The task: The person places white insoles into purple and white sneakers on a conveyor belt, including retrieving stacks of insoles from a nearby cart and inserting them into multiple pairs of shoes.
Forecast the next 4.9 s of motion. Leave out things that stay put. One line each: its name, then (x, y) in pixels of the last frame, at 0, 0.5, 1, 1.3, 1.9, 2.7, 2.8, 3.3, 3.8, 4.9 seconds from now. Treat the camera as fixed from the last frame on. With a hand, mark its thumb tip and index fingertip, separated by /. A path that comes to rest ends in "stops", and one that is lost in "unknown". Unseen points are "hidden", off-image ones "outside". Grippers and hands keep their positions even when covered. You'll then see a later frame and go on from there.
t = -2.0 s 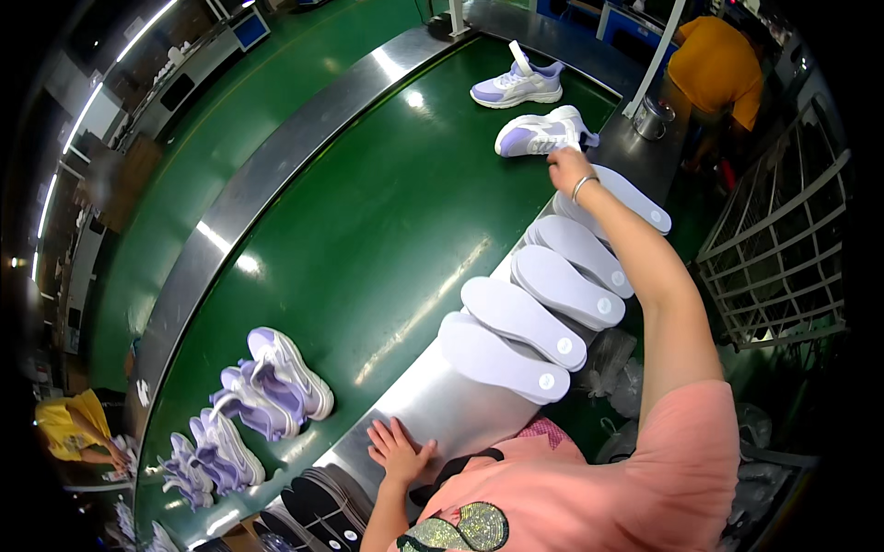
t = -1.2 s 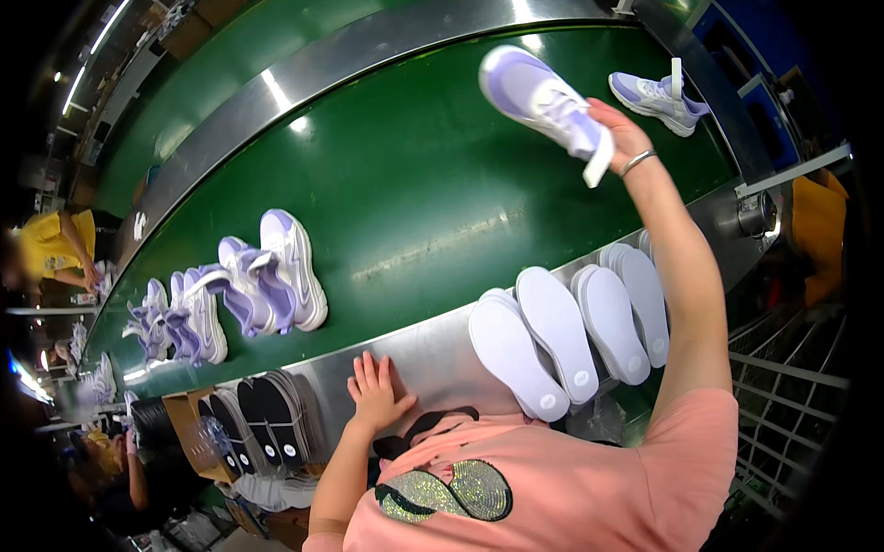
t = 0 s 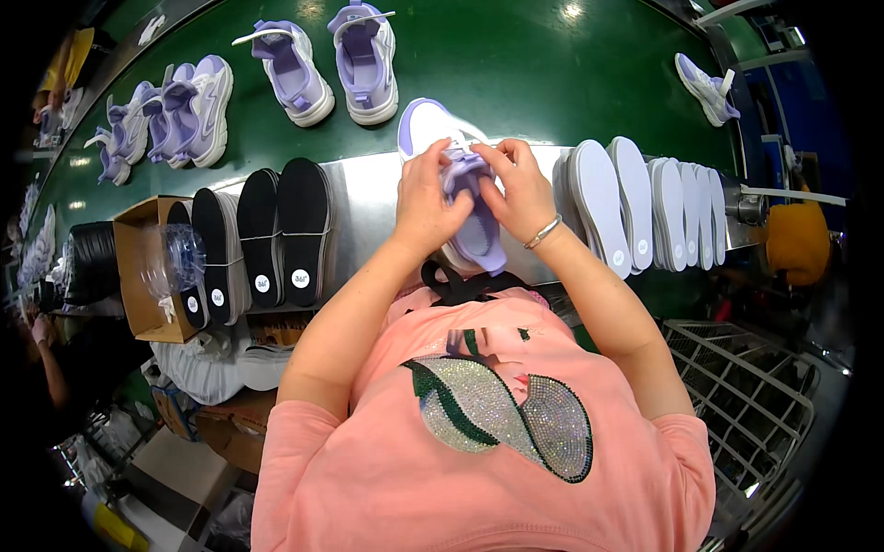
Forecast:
purple and white sneaker: (449, 179) (461, 190) (444, 194) (443, 187) (469, 187) (469, 163) stops
white insole: hidden hidden hidden (699, 203) (726, 203) (570, 247) (563, 250) (549, 258) (540, 216) (695, 206)
left hand: (457, 182)/(456, 161) (452, 155)/(454, 157) (445, 171)/(444, 156) (442, 160)/(438, 148) (477, 173)/(463, 148) (558, 223)/(561, 215) (551, 226)/(552, 216) (536, 233)/(539, 224) (532, 204)/(532, 192) (598, 189)/(574, 176)
right hand: (486, 183)/(478, 151) (483, 160)/(482, 157) (643, 208)/(648, 200) (702, 224)/(709, 220) (718, 226)/(734, 214) (602, 253)/(609, 229) (592, 254)/(600, 232) (577, 259)/(583, 238) (559, 284)/(591, 240) (690, 231)/(702, 217)

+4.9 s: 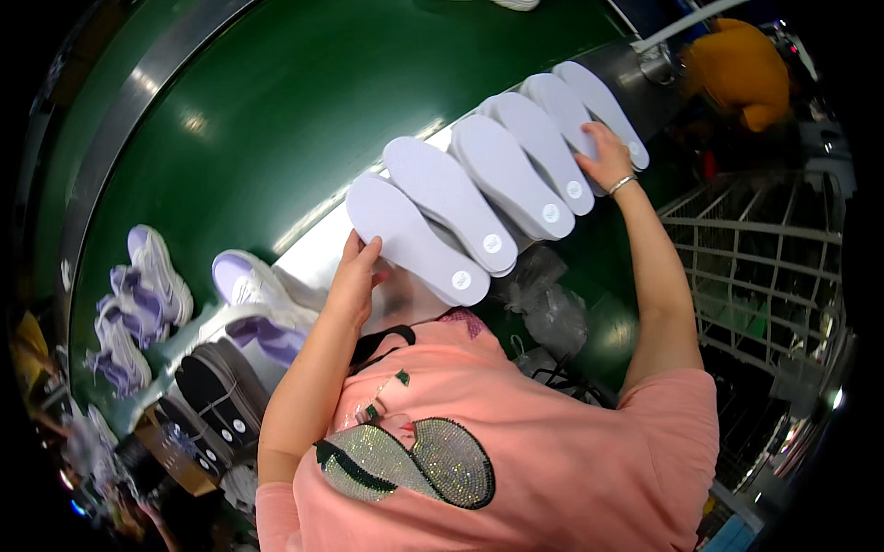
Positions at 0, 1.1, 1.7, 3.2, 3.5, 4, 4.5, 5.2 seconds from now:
purple and white sneaker: (517, 3) (517, 3) (517, 3) (444, 9) (440, 23) (439, 26) (427, 28) hidden
stack of white insoles: (414, 241) (414, 241) (414, 241) (414, 241) (414, 241) (414, 241) (416, 227) (300, 351)
stack of white insoles: (450, 203) (450, 203) (450, 203) (450, 203) (450, 203) (450, 203) (461, 197) (357, 145)
left hand: (380, 238)/(368, 225) (377, 249)/(363, 240) (386, 249)/(374, 238) (368, 261)/(359, 254) (370, 260)/(359, 253) (369, 252)/(359, 246) (429, 252)/(429, 254) (381, 372)/(358, 300)
right hand: (579, 156)/(586, 128) (583, 141)/(593, 123) (574, 146)/(576, 140) (451, 18)/(459, 16) outside/(470, 2) outside (507, 264)/(513, 230) (399, 292)/(387, 263)

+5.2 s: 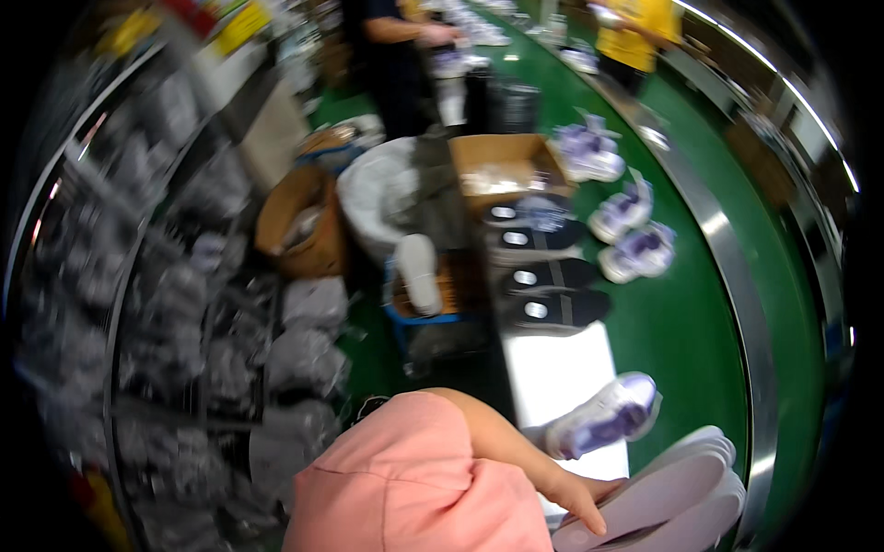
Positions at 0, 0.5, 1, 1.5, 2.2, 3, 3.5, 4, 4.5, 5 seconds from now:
stack of white insoles: (652, 490) (268, 291) (160, 392) (192, 404) (183, 403) (158, 334) hidden hidden hidden hidden
stack of white insoles: (691, 522) (377, 291) (180, 367) (186, 379) (182, 380) (168, 328) hidden hidden hidden hidden
stack of white insoles: hidden hidden hidden hidden (209, 261) (209, 261) (207, 261) (221, 273) (275, 322) (461, 332)
stack of white insoles: hidden hidden hidden hidden (214, 244) (214, 244) (212, 244) (228, 256) (303, 309) (524, 399)
left hand: (609, 526)/(626, 506) (287, 319)/(311, 303) (181, 400)/(182, 402) (195, 410)/(198, 420) (188, 416)/(199, 416) (217, 282)/(210, 280) (223, 268)/(219, 278) (239, 280)/(242, 284) (276, 348)/(289, 346) (391, 387)/(420, 373)
right hand: (590, 513)/(596, 499) (386, 338)/(396, 333) (202, 363)/(205, 363) (195, 389)/(199, 387) (191, 385)/(204, 390) (243, 248)/(250, 252) (225, 253)/(227, 243) (240, 267)/(245, 268) (307, 336)/(307, 331) (454, 460)/(484, 432)

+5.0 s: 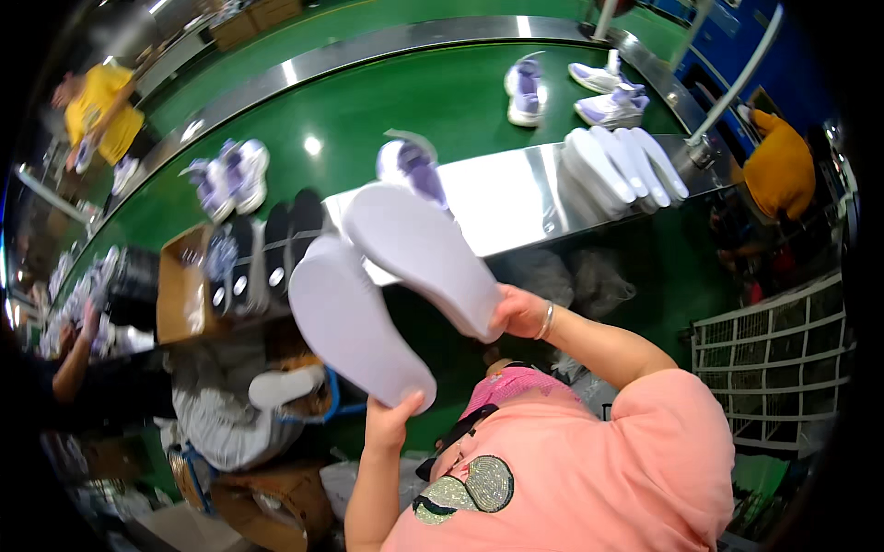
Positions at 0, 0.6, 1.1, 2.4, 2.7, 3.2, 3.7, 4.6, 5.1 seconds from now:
purple and white sneaker: (413, 172) (413, 172) (413, 172) (419, 174) (424, 183) (426, 184) (423, 192) (432, 200) (436, 199)
stack of white insoles: (356, 324) (519, 195) (524, 168) stops
stack of white insoles: (424, 258) (556, 189) (559, 166) stops
white insole: hidden (513, 204) (523, 192) (449, 205) (448, 209) (446, 216) (444, 222) hidden hidden
white insole: hidden (557, 188) (555, 163) stops
left hand: (422, 395)/(405, 369) (540, 232)/(532, 230) (445, 180)/(441, 171) (424, 171)/(417, 156) (424, 179)/(420, 161) (426, 179)/(424, 162) (412, 189)/(408, 175) (426, 205)/(414, 178) (428, 202)/(413, 178)
right hand: (494, 323)/(463, 298) (574, 228)/(567, 223) (520, 197)/(537, 182) (451, 205)/(454, 202) (446, 212)/(447, 213) (453, 221)/(461, 218) (444, 158)/(438, 155) (457, 224)/(455, 224) (442, 222)/(438, 217)

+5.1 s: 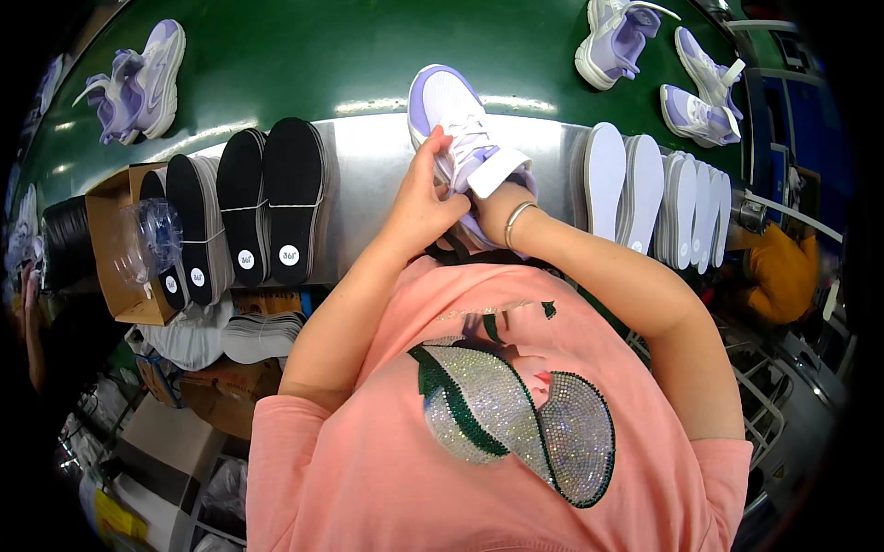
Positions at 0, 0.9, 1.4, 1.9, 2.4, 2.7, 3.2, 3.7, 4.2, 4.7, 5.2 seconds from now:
purple and white sneaker: (464, 149) (463, 154) (459, 149) (440, 130) (424, 138) (415, 132) stops
purple and white sneaker: (613, 41) (613, 41) (613, 41) (600, 36) (562, 140) (579, 156) (566, 166) (566, 164) (554, 163) (551, 164) (562, 167)
white insole: hidden (490, 208) (486, 206) (478, 213) (447, 174) (440, 169) stops
white insole: (641, 193) (641, 193) (641, 193) (641, 193) (641, 193) (650, 198) (672, 221) (587, 200) (562, 175) (566, 188) (571, 205)
left hand: (461, 197)/(445, 134) (472, 191)/(454, 140) (471, 179)/(461, 135) (444, 167)/(453, 132) (487, 166)/(487, 98) (576, 143)/(571, 110) (560, 124)/(545, 118) (556, 138)/(542, 126) (557, 141)/(545, 131) (555, 136)/(540, 128) (539, 151)/(528, 135)
right hand: (466, 201)/(460, 183) (518, 257)/(499, 217) (504, 260)/(494, 220) (592, 68)/(602, 55) (561, 234)/(572, 217) (629, 201)/(646, 194) (670, 224)/(658, 237) (591, 238)/(602, 231) (558, 208)/(558, 205) (561, 214)/(561, 207) (588, 229)/(583, 207)

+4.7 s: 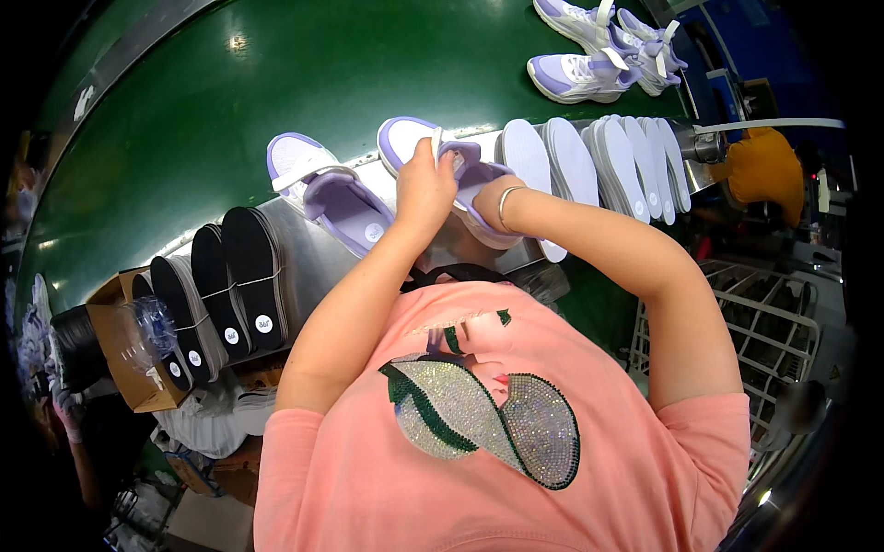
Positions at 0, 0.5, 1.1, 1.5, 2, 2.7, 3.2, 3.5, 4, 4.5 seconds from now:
purple and white sneaker: (326, 193) (326, 193) (326, 193) (326, 193) (326, 193) (326, 193) (326, 193) (326, 193) (289, 165) (203, 118)
purple and white sneaker: (450, 179) (449, 182) (444, 179) (446, 183) (451, 184) (458, 194) (463, 191) (470, 189) (363, 179) (256, 90)
white insole: (476, 197) (476, 210) (478, 208) (479, 206) (481, 204) (476, 222) (479, 236) (494, 223) (377, 206) (281, 67)
left hand: (450, 153)/(437, 150) (437, 173)/(426, 161) (448, 161)/(438, 149) (448, 164)/(437, 153) (435, 144)/(444, 161) (448, 145)/(441, 163) (406, 199)/(405, 187) (118, 334)/(102, 343) (338, 192)/(299, 151) (289, 104)/(266, 83)
right hand: (491, 221)/(492, 215) (508, 226)/(498, 207) (484, 226)/(486, 222) (487, 226)/(489, 223) (484, 170)/(469, 156) (496, 193)/(495, 195) (515, 200)/(509, 170) (501, 219)/(500, 191) (456, 160)/(452, 148) (579, 73)/(578, 59)

